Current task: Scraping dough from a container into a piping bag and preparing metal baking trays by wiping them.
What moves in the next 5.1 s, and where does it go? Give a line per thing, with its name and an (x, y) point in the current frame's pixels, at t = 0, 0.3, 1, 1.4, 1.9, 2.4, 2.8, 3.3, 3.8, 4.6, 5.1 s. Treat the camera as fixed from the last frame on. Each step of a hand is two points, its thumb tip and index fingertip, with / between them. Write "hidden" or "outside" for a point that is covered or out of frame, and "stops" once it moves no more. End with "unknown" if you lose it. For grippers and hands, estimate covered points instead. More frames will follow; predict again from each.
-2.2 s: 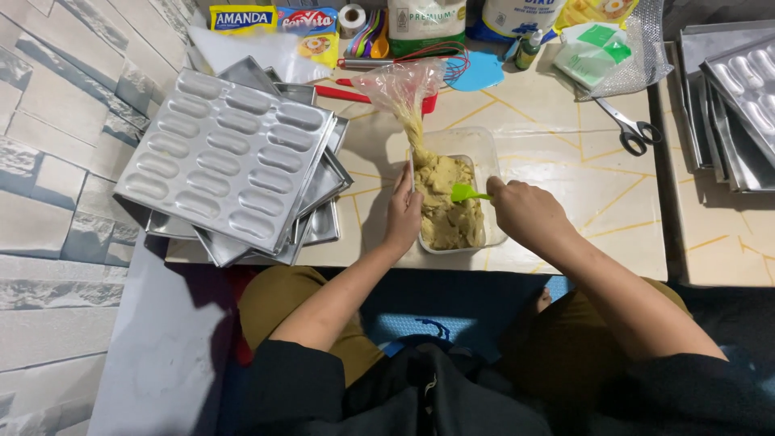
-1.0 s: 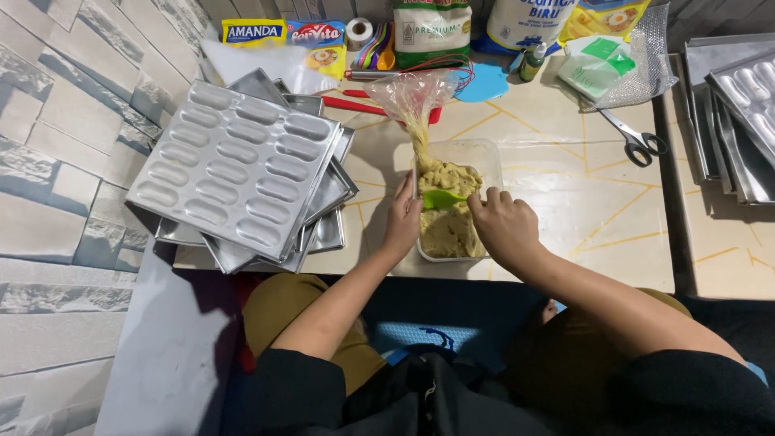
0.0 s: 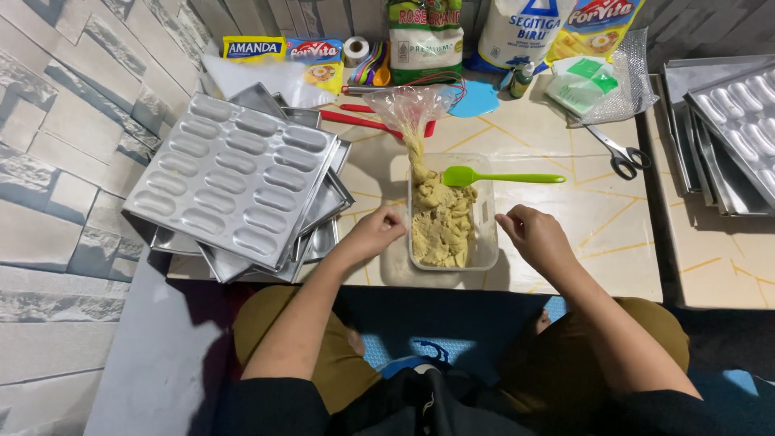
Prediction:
clear plastic container of dough: (451, 218) (451, 218) (439, 216) (434, 214) (417, 213) (414, 212) (413, 212) (416, 218) (395, 211) stops
metal baking tray with oval molds: (230, 178) (230, 178) (230, 178) (230, 178) (230, 178) (230, 178) (230, 178) (230, 178) (231, 169) (225, 147) (430, 187)
left hand: (407, 232)/(401, 226) (410, 252)/(406, 249) (391, 234)/(385, 229) (189, 216)/(179, 208) (168, 222)/(142, 223) (239, 205)/(211, 189) (373, 243)/(367, 266) (278, 212)/(288, 217) (176, 214)/(159, 220) (149, 196)/(148, 183) (341, 168)/(333, 173)
right hand: (498, 219)/(508, 227) (492, 212)/(493, 228) (474, 221)/(475, 235) (468, 217)/(472, 232) (449, 217)/(456, 230) (471, 220)/(467, 208) (469, 167)/(467, 163) (481, 185)/(479, 183) (464, 190)/(462, 189) (473, 183)/(472, 180) (524, 162)/(503, 150)

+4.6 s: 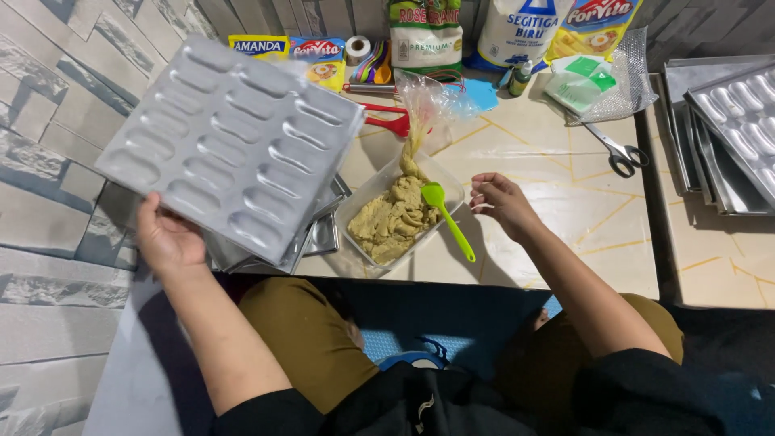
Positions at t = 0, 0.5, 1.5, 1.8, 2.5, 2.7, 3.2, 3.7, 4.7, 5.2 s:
metal baking tray with oval molds: (230, 148) (432, 189) (552, 196) (524, 201) (518, 197) stops
white tissue sheet: hidden hidden hidden hidden hidden hidden hidden hidden (643, 11) (660, 24)
green and white tissue pack: (581, 82) (581, 82) (581, 82) (581, 82) (581, 82) (581, 82) (581, 79) (583, 97) (593, 59) (600, 65)
left hand: (155, 195)/(154, 182) (344, 169)/(336, 174) (375, 176)/(373, 184) (368, 172)/(365, 187) (465, 307)/(471, 292) (468, 290)/(479, 285) (464, 285)/(477, 251) (462, 282)/(474, 256) stops
right hand: (475, 185)/(475, 182) (526, 165)/(506, 152) (628, 207)/(615, 186) (592, 212)/(584, 198) (621, 83)/(616, 79) (616, 62)/(601, 66) (617, 65)/(613, 66) (600, 89)/(608, 97) outside/(673, 2) (716, 8)/(719, 20)

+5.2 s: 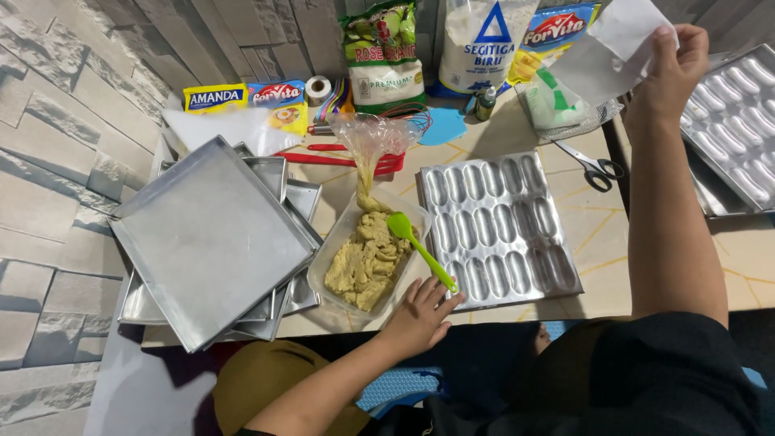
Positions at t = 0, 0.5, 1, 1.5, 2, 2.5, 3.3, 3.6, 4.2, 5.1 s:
white tissue sheet: (612, 51) (541, 115) (530, 132) (549, 84) (514, 219) (507, 220) (494, 239) (495, 243) (505, 197) (435, 216)
left hand: (447, 323)/(460, 296) (449, 322)/(462, 297) (446, 322)/(462, 297) (447, 323)/(461, 299) (447, 324)/(462, 299) (485, 304)/(484, 268) (469, 327)/(458, 283) (461, 316)/(436, 272) (458, 305)/(440, 273) (458, 307)/(429, 267)
right hand: (664, 29)/(669, 40) (574, 110)/(589, 108) (543, 130)/(557, 130) (570, 120)/(578, 118) (570, 208)/(554, 203) (559, 181)/(570, 168) (557, 91)/(577, 62) (479, 234)/(504, 207) (476, 191)/(516, 168) (430, 257)/(420, 225)

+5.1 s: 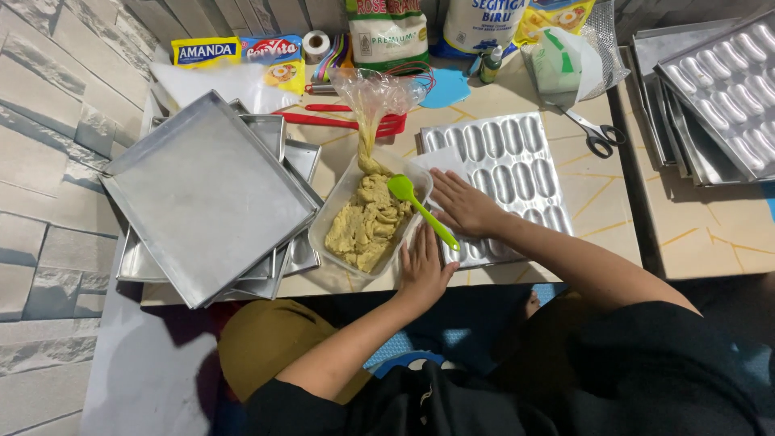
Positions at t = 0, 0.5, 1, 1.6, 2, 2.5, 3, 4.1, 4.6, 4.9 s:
white tissue sheet: (438, 173) (463, 220) (456, 146) (475, 223) (482, 173) (482, 170) (498, 212) (509, 165) (530, 163) (547, 215)
left hand: (457, 265)/(431, 226) (454, 264)/(434, 224) (458, 264)/(439, 226) (458, 262)/(436, 223) (456, 261)/(447, 224) stops
right hand: (432, 217)/(422, 184) (456, 254)/(443, 219) (436, 167)/(437, 136) (466, 259)/(455, 223) (457, 195)/(460, 159) (454, 192)/(463, 159) (471, 237)/(479, 195) (468, 174)/(500, 145) (503, 158)/(542, 144) (513, 218)/(548, 193)

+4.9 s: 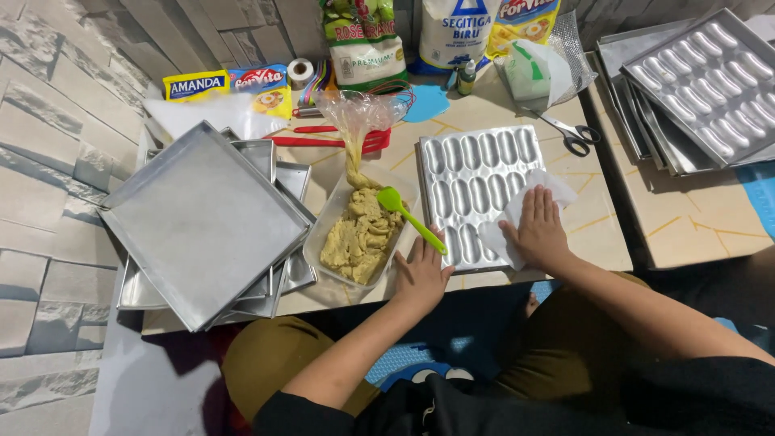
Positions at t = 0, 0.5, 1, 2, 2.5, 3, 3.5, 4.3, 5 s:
white tissue sheet: (530, 216) (497, 155) (449, 198) (484, 133) (451, 201) (489, 233) (470, 157) (492, 171) (489, 235)
right hand: (499, 221)/(531, 195) (466, 157)/(492, 133) (438, 226)/(427, 193) (493, 142)/(472, 134) (449, 231)/(432, 211) (519, 217)/(494, 219) (473, 190)/(457, 165) (515, 164)/(501, 160) (511, 265)/(488, 240)

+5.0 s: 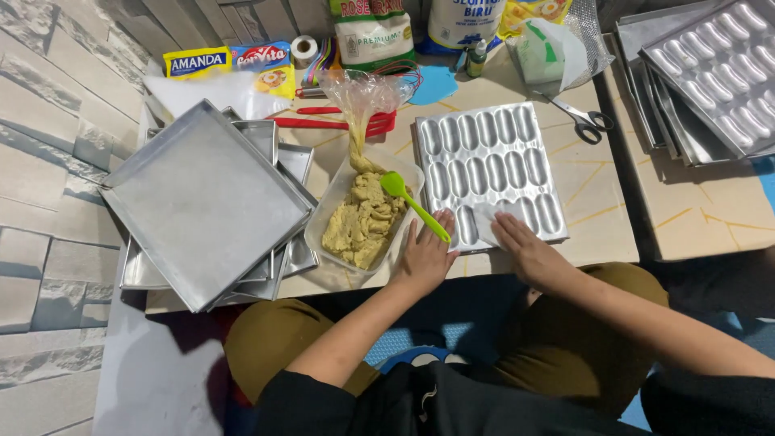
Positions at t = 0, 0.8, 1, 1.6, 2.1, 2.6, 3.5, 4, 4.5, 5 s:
white tissue sheet: (494, 222) (495, 118) (494, 168) (522, 206) (514, 133) (533, 243) (549, 172) (535, 251) (576, 220) (572, 216)
left hand: (460, 251)/(454, 220) (459, 251)/(454, 220) (461, 251)/(454, 218) (459, 252)/(454, 221) (459, 250)/(454, 220) (460, 250)/(454, 220) (460, 250)/(456, 219) (460, 252)/(455, 220) (198, 249)/(199, 259) (164, 270)/(170, 279)
right hand: (515, 253)/(493, 227) (490, 140)/(488, 119) (491, 195)/(488, 166) (549, 202)/(533, 196) (525, 157)/(509, 137) (557, 260)/(526, 241) (556, 200)/(536, 179) (558, 261)/(536, 252) (592, 222)/(580, 215) (588, 218)/(576, 205)

